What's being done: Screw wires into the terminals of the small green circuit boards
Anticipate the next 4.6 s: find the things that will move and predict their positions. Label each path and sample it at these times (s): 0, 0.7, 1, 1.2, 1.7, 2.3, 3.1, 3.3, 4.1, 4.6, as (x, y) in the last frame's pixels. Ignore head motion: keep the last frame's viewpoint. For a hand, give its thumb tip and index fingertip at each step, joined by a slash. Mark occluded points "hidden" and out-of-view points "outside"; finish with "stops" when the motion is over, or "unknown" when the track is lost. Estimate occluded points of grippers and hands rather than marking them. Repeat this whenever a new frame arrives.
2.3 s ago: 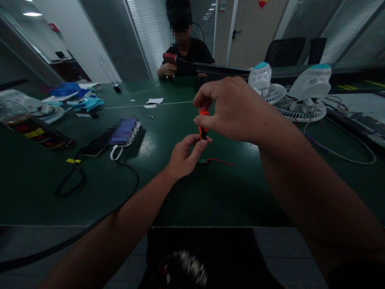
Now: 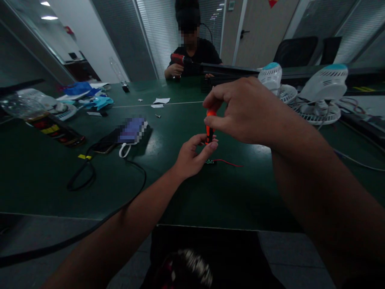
left hand: (216, 144)/(217, 141) (216, 146)/(215, 143) (216, 145)/(213, 142) (217, 145)/(213, 143) (217, 146)/(211, 144) (216, 147)/(214, 149) (214, 148)/(217, 152) (214, 148)/(217, 152) (214, 149)/(216, 151) (214, 149)/(214, 152)
right hand: (208, 117)/(202, 115) (200, 115)/(207, 112) (201, 117)/(207, 119) (204, 118)/(206, 118) (206, 120)/(208, 119) (212, 122)/(207, 122) (212, 122)/(201, 121) (208, 121)/(202, 121) (205, 123)/(202, 123) (204, 124)/(202, 121)

